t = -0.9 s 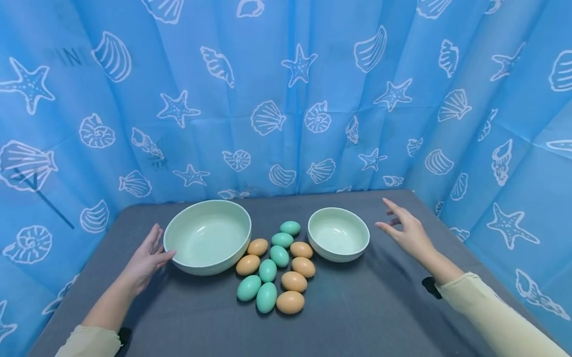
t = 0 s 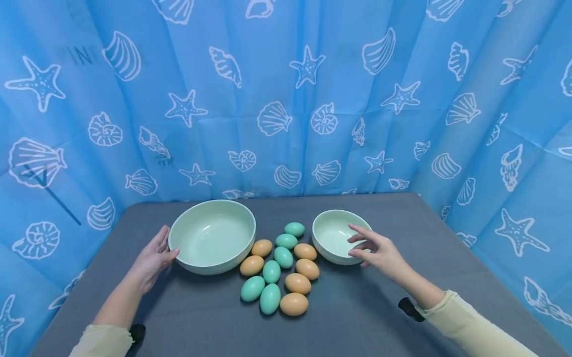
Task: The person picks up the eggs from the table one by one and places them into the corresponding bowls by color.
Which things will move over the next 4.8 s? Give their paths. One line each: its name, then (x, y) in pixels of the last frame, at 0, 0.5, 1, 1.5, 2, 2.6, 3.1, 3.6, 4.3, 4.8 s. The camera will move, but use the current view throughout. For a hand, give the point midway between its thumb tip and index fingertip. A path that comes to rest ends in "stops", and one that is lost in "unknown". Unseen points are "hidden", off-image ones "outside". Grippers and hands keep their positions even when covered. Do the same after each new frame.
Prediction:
brown egg: (307, 269) (307, 269) (307, 269) (307, 269) (308, 268) (307, 269) (307, 265) (302, 254) (285, 239) (272, 232)
right hand: (355, 238) (336, 256) (326, 265) (315, 268) (313, 271) (313, 269) (314, 264) (310, 252) (295, 235) (282, 228)

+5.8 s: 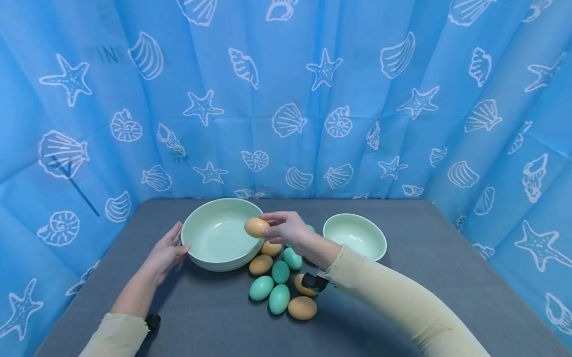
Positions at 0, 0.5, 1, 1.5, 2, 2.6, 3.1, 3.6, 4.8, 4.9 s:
brown egg: (257, 227) (240, 226) (225, 230) (219, 236) (215, 248) (213, 253) stops
right hand: (267, 224) (250, 222) (235, 226) (227, 230) (223, 243) (222, 248) (228, 246) (232, 242) (283, 229) (288, 230)

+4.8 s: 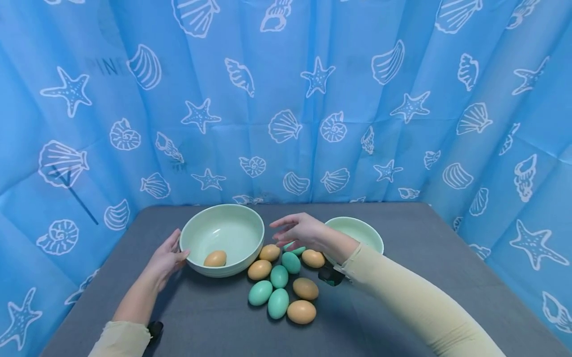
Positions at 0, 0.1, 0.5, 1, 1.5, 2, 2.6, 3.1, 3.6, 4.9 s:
brown egg: (306, 289) (306, 289) (306, 289) (306, 289) (306, 289) (306, 290) (305, 289) (307, 285) (302, 278) (267, 241)
right hand: (280, 232) (286, 234) (303, 242) (316, 260) (314, 282) (311, 290) (309, 290) (311, 286) (307, 277) (274, 237)

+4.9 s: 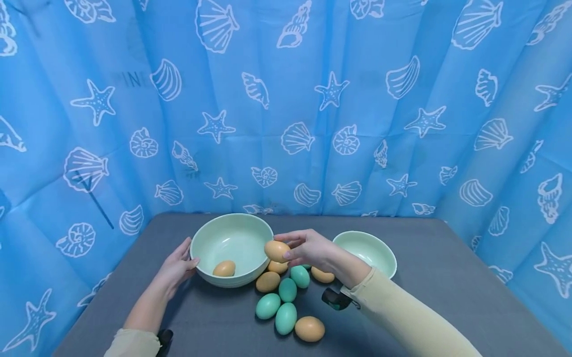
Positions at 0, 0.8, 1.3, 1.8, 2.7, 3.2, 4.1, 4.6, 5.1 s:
brown egg: (277, 251) (256, 239) (244, 238) (237, 239) (231, 247) (230, 254) stops
right hand: (285, 248) (263, 235) (251, 234) (244, 236) (239, 245) (238, 251) (252, 240) (272, 233) (289, 243)

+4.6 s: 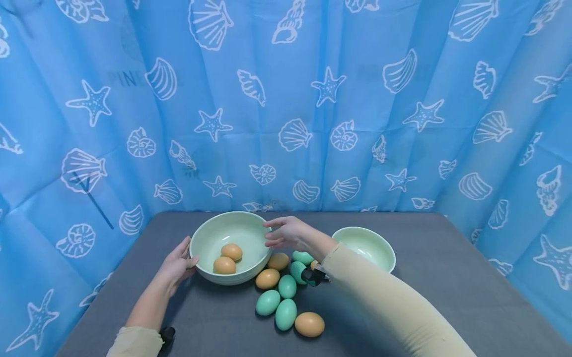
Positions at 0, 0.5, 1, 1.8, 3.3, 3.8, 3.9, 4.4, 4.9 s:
brown egg: (309, 324) (309, 324) (309, 324) (309, 324) (310, 324) (311, 322) (312, 320) (313, 311) (310, 294)
right hand: (270, 231) (287, 241) (297, 256) (310, 289) (316, 322) (317, 321) (317, 319) (317, 311) (313, 293)

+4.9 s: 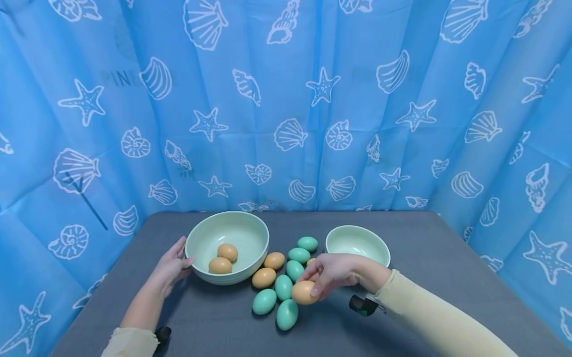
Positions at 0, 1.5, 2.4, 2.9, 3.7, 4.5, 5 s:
brown egg: (306, 293) (264, 252) (247, 248) (243, 254) (239, 262) stops
right hand: (309, 292) (270, 247) (251, 241) (246, 248) (242, 257) (247, 250) (261, 239)

